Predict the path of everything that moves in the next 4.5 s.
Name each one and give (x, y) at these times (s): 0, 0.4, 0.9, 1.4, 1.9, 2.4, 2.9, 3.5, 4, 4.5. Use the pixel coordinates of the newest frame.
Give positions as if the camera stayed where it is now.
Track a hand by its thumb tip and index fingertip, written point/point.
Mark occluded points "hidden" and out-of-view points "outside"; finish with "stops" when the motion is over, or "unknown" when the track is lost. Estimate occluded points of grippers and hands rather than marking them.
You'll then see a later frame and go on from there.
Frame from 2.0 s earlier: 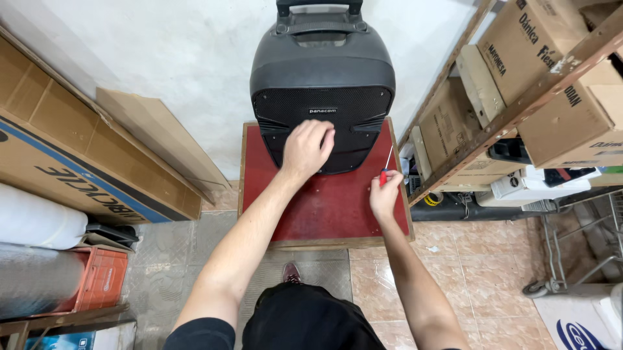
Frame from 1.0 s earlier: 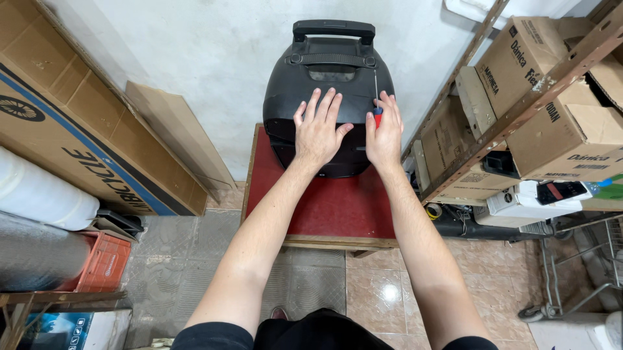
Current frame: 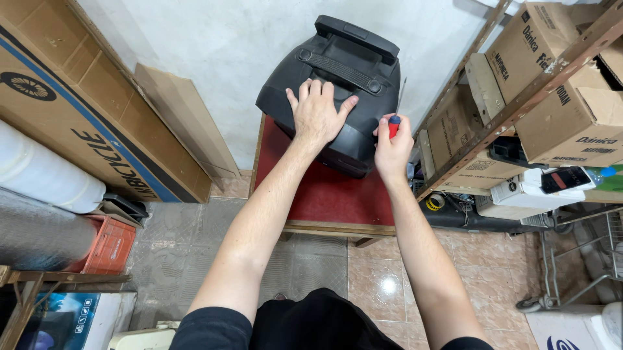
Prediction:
black portable trolley speaker: (331, 101) (315, 115) (291, 143) (296, 143) (332, 149) (333, 158) (329, 161) stops
red and blue handled screwdriver: (394, 123) (392, 102) (355, 120) (301, 147) (348, 151) (369, 154) (365, 161) (363, 160) (357, 160) (366, 151)
left hand: (356, 99)/(331, 94) (334, 107)/(302, 90) (323, 117)/(265, 103) (248, 138)/(217, 119) (261, 136)/(247, 121) (259, 151)/(248, 138) (302, 153)/(299, 147) (301, 155)/(301, 149) (333, 149)/(339, 137) (339, 152)/(342, 151)
right hand: (384, 119)/(383, 119) (382, 98)/(383, 92) (343, 119)/(342, 111) (291, 152)/(297, 143) (339, 150)/(342, 146) (358, 152)/(360, 153) (355, 161)/(359, 160) (355, 160)/(359, 158) (351, 159)/(353, 154) (355, 150)/(370, 133)

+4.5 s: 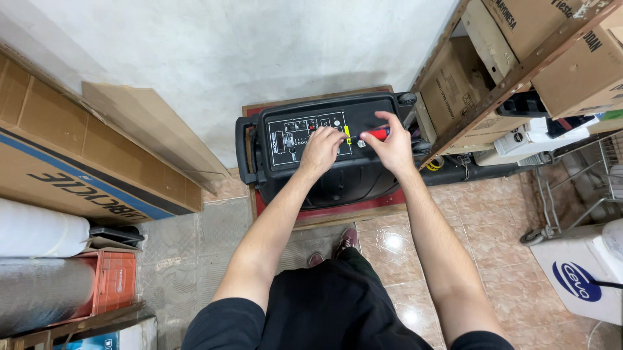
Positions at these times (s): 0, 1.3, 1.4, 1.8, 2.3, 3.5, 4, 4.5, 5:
red and blue handled screwdriver: (376, 134) (352, 135) (355, 137) (351, 130) (353, 135) (355, 139) (352, 139) (354, 141) (354, 136)
left hand: (344, 140)/(346, 137) (352, 149)/(354, 146) stops
right hand: (364, 135)/(376, 113) (344, 106)/(342, 118) (347, 104)/(347, 120) (338, 113)/(342, 114) (348, 138)/(351, 133) (352, 138)/(357, 135) (349, 131)/(357, 125) (351, 141)/(355, 134) (346, 128)/(365, 122)

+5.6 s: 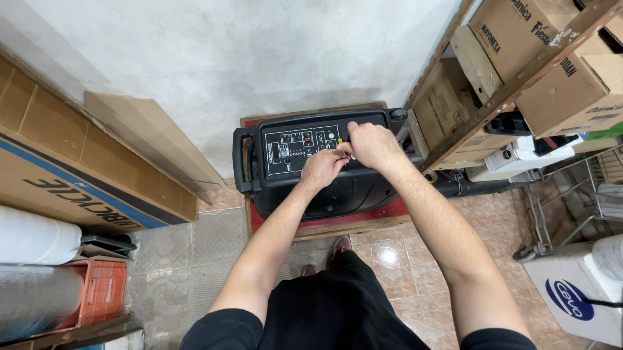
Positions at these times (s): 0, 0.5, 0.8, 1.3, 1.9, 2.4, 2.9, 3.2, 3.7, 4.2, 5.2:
right hand: (341, 147)/(355, 137) (347, 150)/(344, 139) (349, 138)/(364, 131) (344, 148)/(343, 136) (350, 149)/(343, 139) (347, 148)/(342, 140) (343, 144)/(341, 134) (338, 143)/(353, 135) (339, 144)/(341, 136) (336, 142)/(337, 127) (333, 146)/(341, 140)

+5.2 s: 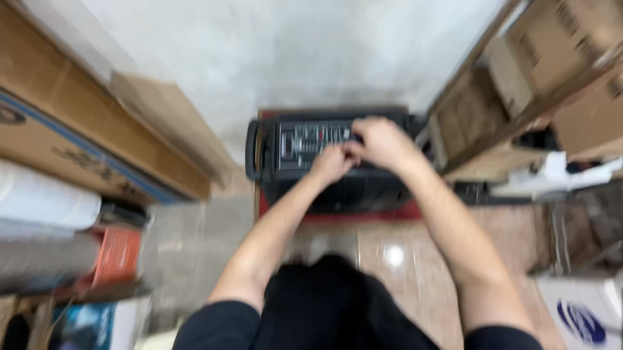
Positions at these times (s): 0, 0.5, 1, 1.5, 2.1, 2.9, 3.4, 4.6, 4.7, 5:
right hand: (347, 144)/(356, 138) (357, 136)/(361, 127) (361, 139)/(361, 130) stops

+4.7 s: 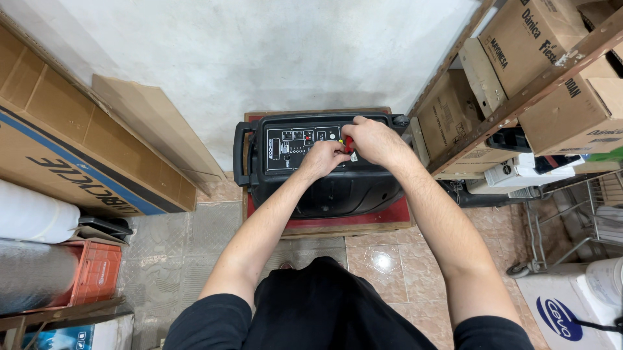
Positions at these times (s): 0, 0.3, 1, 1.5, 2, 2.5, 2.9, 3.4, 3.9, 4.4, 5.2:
red and blue handled screwdriver: (349, 145) (346, 144) (350, 142) (349, 143) (350, 148) (350, 146) (348, 148) (353, 152) (388, 134) (387, 128) (344, 108)
left hand: (350, 159)/(347, 154) (348, 157)/(345, 154) (349, 157)/(347, 155) (348, 159)/(347, 157) (351, 161)/(348, 157) (349, 162)/(348, 159) (349, 160)/(346, 157) (349, 167)/(348, 159) (351, 162)/(344, 160) (347, 137)/(349, 134) (340, 125)/(341, 123)
right hand: (351, 147)/(348, 141) (349, 146)/(341, 141) (344, 146)/(348, 138) (351, 146)/(348, 137) (352, 149)/(348, 147) (347, 147)/(348, 139) (347, 148)/(348, 138) (354, 147)/(355, 142) (387, 133)/(389, 129) (386, 130)/(388, 125) (341, 109)/(345, 102)

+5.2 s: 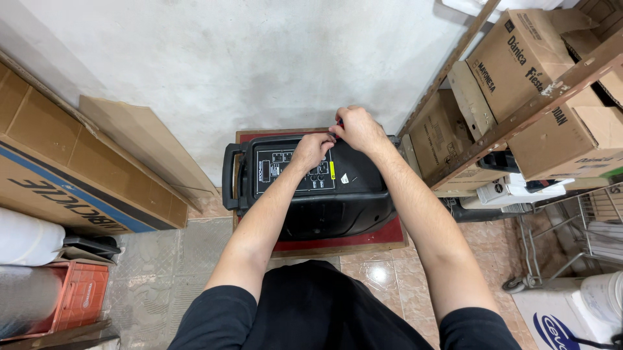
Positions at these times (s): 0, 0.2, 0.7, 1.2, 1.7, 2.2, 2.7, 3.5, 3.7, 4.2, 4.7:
left hand: (333, 142)/(335, 140) (333, 142)/(334, 140) (336, 143)/(336, 140) (335, 141)/(334, 141) (337, 142)/(337, 142) (338, 142)/(338, 141) (337, 137)/(336, 138) (340, 134)/(337, 129) stops

